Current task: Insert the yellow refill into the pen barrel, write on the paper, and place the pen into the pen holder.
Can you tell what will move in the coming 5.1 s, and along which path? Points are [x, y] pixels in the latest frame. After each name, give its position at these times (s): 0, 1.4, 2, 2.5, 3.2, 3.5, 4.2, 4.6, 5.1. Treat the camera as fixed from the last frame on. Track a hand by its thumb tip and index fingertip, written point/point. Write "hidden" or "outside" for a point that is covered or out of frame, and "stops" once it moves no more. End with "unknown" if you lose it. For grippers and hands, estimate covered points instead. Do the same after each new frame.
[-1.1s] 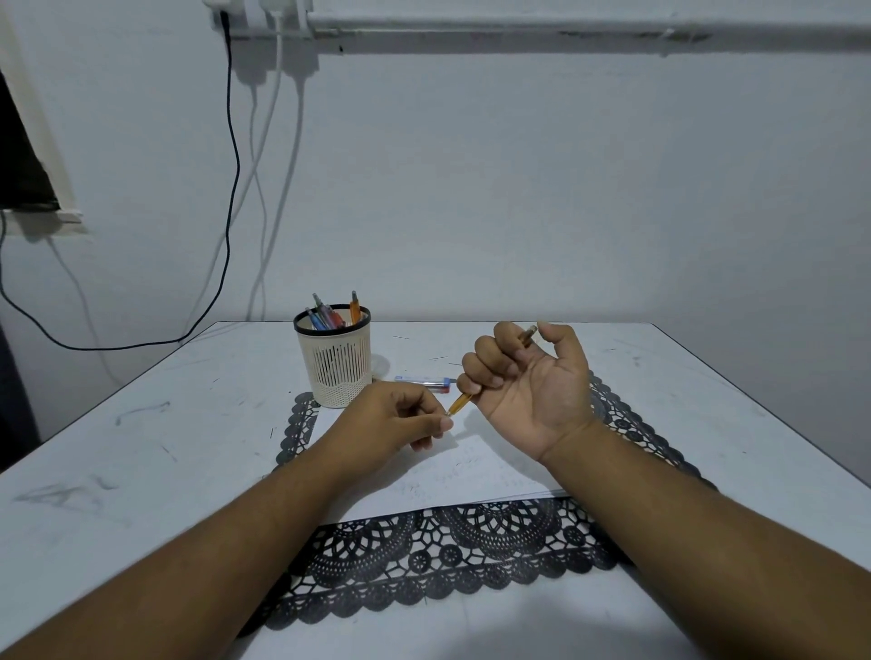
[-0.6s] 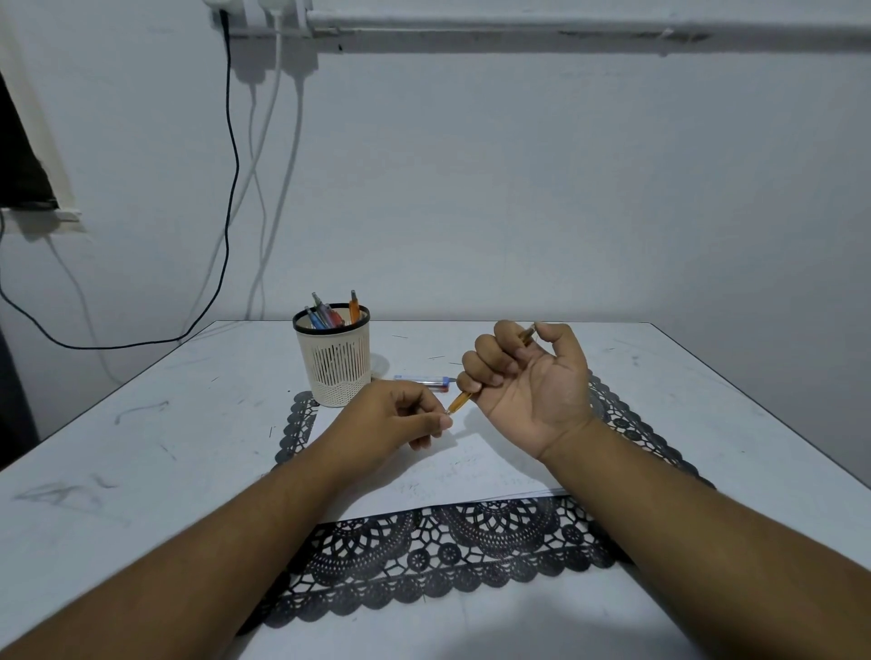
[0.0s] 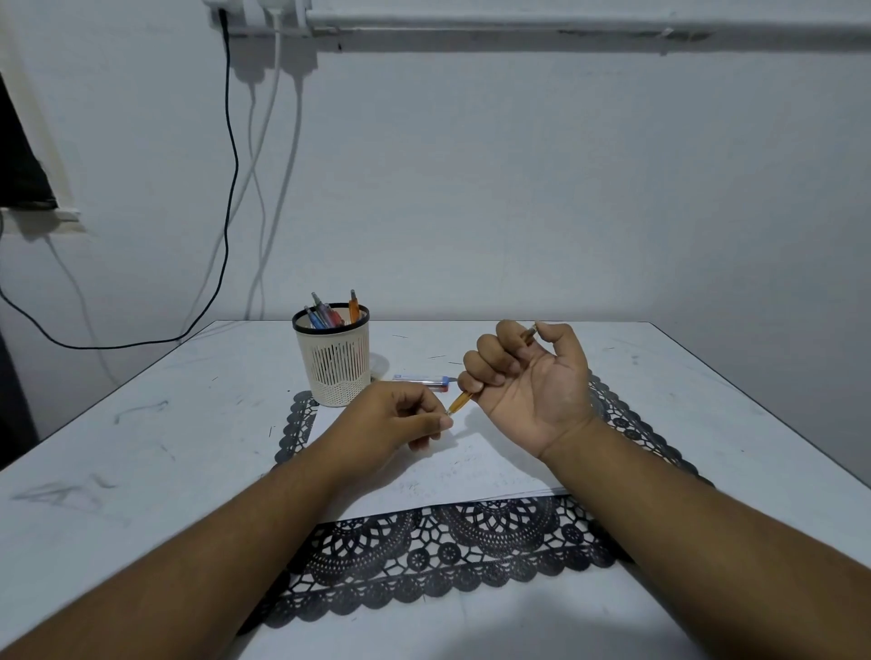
yellow pen: [491, 370] [496, 366] [503, 353] [585, 376] [574, 387] [572, 387] [575, 388] [556, 370] [530, 361]
left hand: [448, 422]/[441, 431] [443, 420]/[444, 424] [405, 382]/[404, 397] [428, 411]/[432, 403] [503, 456]/[507, 404] [505, 456]/[507, 404] [506, 454]/[508, 404] [511, 421]/[510, 420] [490, 411]/[492, 415]
right hand: [529, 327]/[526, 357] [534, 324]/[532, 356] [476, 350]/[466, 362] [538, 407]/[535, 405] [537, 416]/[540, 414] [534, 417]/[542, 415] [540, 416]/[548, 417] [509, 402]/[524, 399] [557, 313]/[558, 344]

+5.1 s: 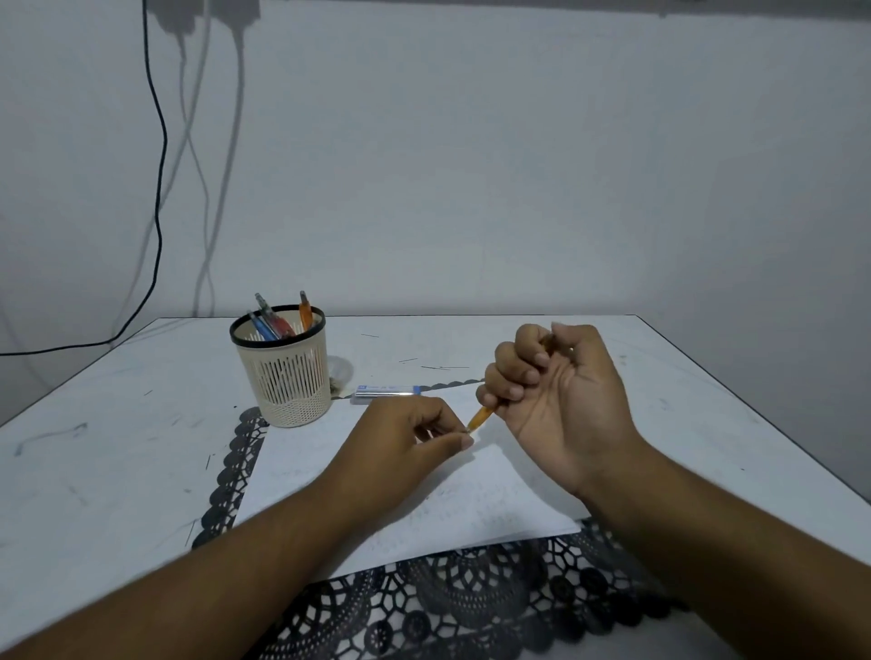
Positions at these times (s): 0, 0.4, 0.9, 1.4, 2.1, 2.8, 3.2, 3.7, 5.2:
yellow pen: [513, 382] [517, 385] [547, 371] [582, 411] [581, 409] [587, 417] [585, 422] [588, 422] [289, 304]
left hand: [467, 437]/[469, 443] [466, 437]/[467, 443] [465, 431]/[464, 443] [498, 504]/[501, 436] [499, 506]/[500, 438] [498, 506]/[500, 438] [498, 506]/[500, 438] [498, 507]/[500, 438] [298, 375]/[225, 291]
right hand: [545, 327]/[547, 365] [559, 333]/[559, 371] [511, 388]/[503, 398] [539, 454]/[544, 448] [541, 449]/[548, 449] [544, 459]/[554, 456] [540, 464]/[547, 460] [545, 469]/[551, 464] [287, 327]/[285, 312]

